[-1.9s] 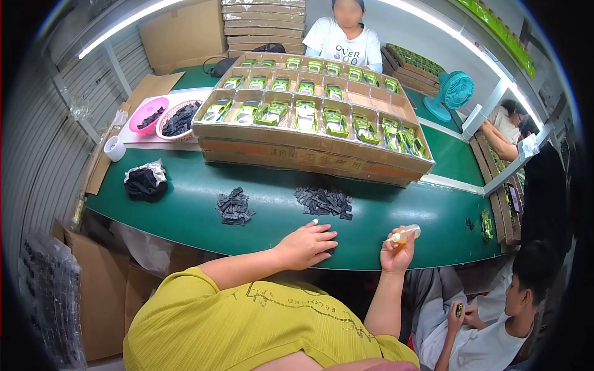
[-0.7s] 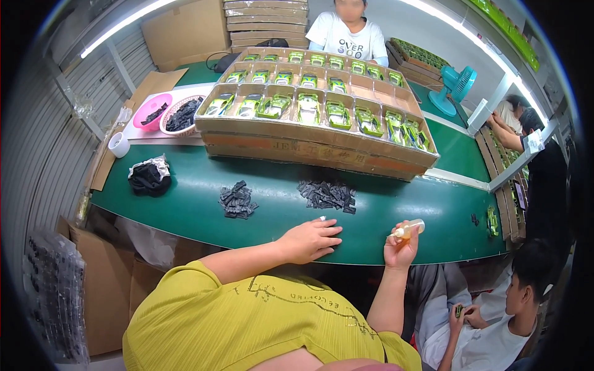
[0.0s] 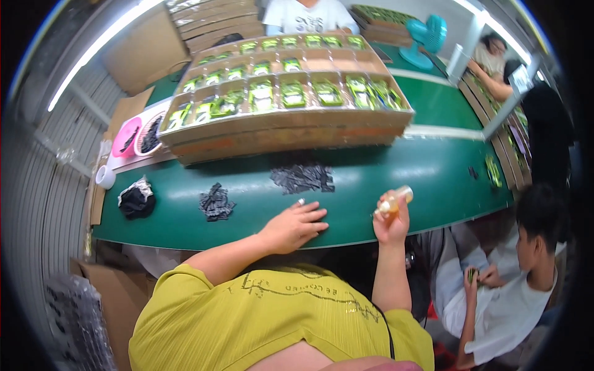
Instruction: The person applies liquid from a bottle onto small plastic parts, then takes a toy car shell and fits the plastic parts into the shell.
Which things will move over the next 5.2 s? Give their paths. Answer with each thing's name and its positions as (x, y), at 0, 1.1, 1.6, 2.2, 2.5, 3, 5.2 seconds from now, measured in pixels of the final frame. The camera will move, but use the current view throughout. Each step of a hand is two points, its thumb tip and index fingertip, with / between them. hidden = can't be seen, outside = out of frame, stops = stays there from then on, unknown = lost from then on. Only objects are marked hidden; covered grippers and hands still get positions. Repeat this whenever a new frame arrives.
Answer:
squeeze bottle of amber liquid: (394, 201) (394, 197) (397, 198) (403, 194) (403, 190) (405, 194) (334, 217)
right hand: (405, 196)/(391, 192) (404, 191)/(391, 188) (409, 190)/(401, 186) (414, 188)/(400, 185) (413, 185)/(397, 182) (414, 188)/(400, 184) (324, 215)/(330, 210)

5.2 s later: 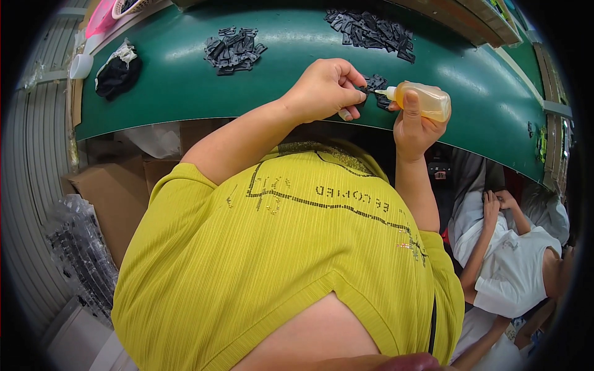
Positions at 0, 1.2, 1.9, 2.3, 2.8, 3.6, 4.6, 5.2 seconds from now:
squeeze bottle of amber liquid: (420, 100) (414, 102) (452, 108) (463, 108) (469, 105) (468, 102) (461, 104) (456, 100)
small black plastic part: (361, 92) (361, 96) (358, 75) hidden hidden hidden hidden hidden
left hand: (364, 96)/(361, 88) (364, 91)/(361, 87) (355, 74)/(358, 66) (299, 36)/(295, 33) (153, 1)/(133, 4) (303, 59)/(292, 29) (254, 29)/(244, 18) (241, 35)/(236, 28)
right hand: (409, 92)/(416, 89) (404, 96)/(408, 93) (457, 106)/(453, 99) (471, 106)/(461, 98) (479, 102)/(468, 93) (479, 101)/(467, 92) (478, 104)/(465, 93) (468, 97)/(459, 92)

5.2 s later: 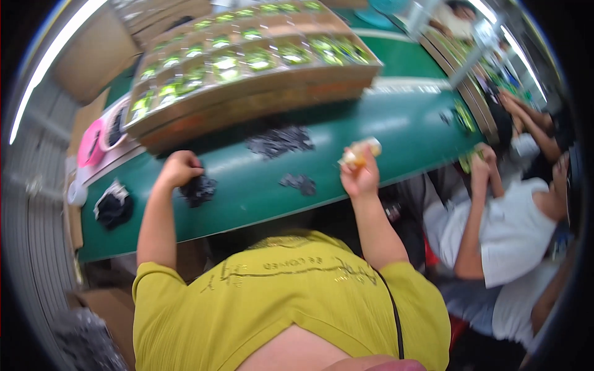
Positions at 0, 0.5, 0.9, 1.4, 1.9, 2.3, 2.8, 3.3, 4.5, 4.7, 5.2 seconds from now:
squeeze bottle of amber liquid: (361, 154) (360, 157) (336, 169) (325, 174) (325, 174) (321, 181) (320, 180) (345, 169) stops
left hand: (199, 172)/(195, 168) (215, 164)/(216, 157) (287, 194)/(287, 189) unknown
right hand: (368, 146)/(360, 146) (369, 150)/(360, 150) (331, 169)/(330, 161) (317, 173)/(320, 169) (316, 173)/(318, 170) (314, 180)/(315, 175) (311, 180)/(314, 176) (344, 165)/(342, 161) stops

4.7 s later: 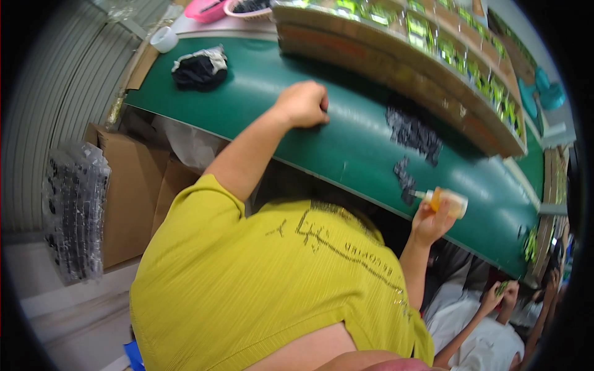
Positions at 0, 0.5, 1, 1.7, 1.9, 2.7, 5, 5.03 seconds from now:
squeeze bottle of amber liquid: (446, 202) (447, 201) (446, 198) (454, 198) (458, 198) (467, 211) (441, 197) (440, 196)
left hand: (324, 119)/(320, 109) (326, 116)/(323, 110) (321, 92)/(319, 88) (385, 158)/(387, 154) (382, 154)/(382, 149) (443, 171)/(441, 165) (395, 180)/(397, 176) (396, 180)/(397, 176)
right hand: (449, 199)/(449, 193) (448, 196)/(447, 193) (450, 193)/(448, 189) (462, 199)/(453, 191) (466, 198)/(457, 191) (474, 213)/(469, 205) (437, 191)/(441, 187) (437, 191)/(441, 187)

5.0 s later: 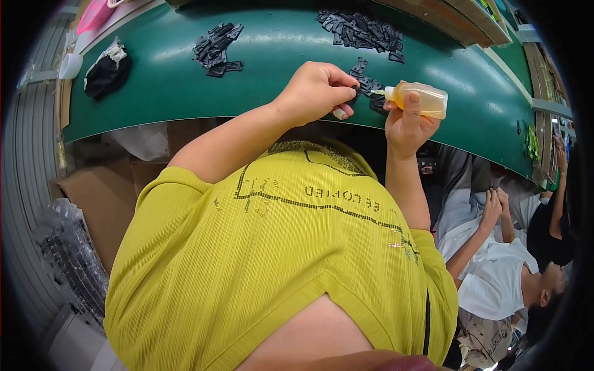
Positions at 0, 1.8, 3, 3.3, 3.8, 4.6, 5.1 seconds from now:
squeeze bottle of amber liquid: (419, 99) (404, 104) (431, 103) (430, 104) (422, 99) (428, 104) (423, 103)
small black plastic part: hidden hidden hidden (293, 63) (338, 87) (257, 62) (257, 62)
right hand: (412, 93)/(416, 88) (395, 100)/(398, 94) (436, 101)/(427, 91) (436, 102)/(427, 92) (423, 97)/(419, 84) (433, 104)/(429, 92) (423, 102)/(425, 92)

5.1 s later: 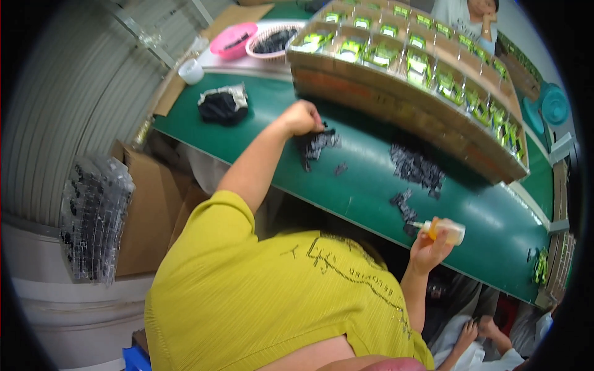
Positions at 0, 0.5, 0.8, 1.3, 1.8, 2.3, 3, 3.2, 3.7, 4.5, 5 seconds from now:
squeeze bottle of amber liquid: (445, 231) (443, 229) (449, 227) (438, 227) (436, 225) (437, 228) (431, 228) (430, 228) (450, 226) stops
small black plastic part: (325, 125) (377, 182) (393, 209) (394, 219) (394, 220) (393, 219) (393, 220) (394, 219) (398, 202) hidden hidden
left hand: (322, 129)/(317, 124) (373, 180)/(377, 174) (390, 211)/(395, 203) (394, 219)/(394, 213) (393, 219)/(394, 213) (395, 217)/(395, 212) (397, 217)/(395, 213) (397, 217)/(396, 213) (395, 207)/(397, 201) (339, 137)/(327, 131) (374, 185)/(379, 175)
right hand: (444, 230)/(449, 222) (443, 229)/(444, 222) (449, 226)/(448, 215) (432, 221)/(436, 217) (428, 219)/(432, 216) (431, 226)/(434, 219) (422, 224)/(429, 218) (419, 224)/(426, 219) (453, 224)/(450, 216) stops

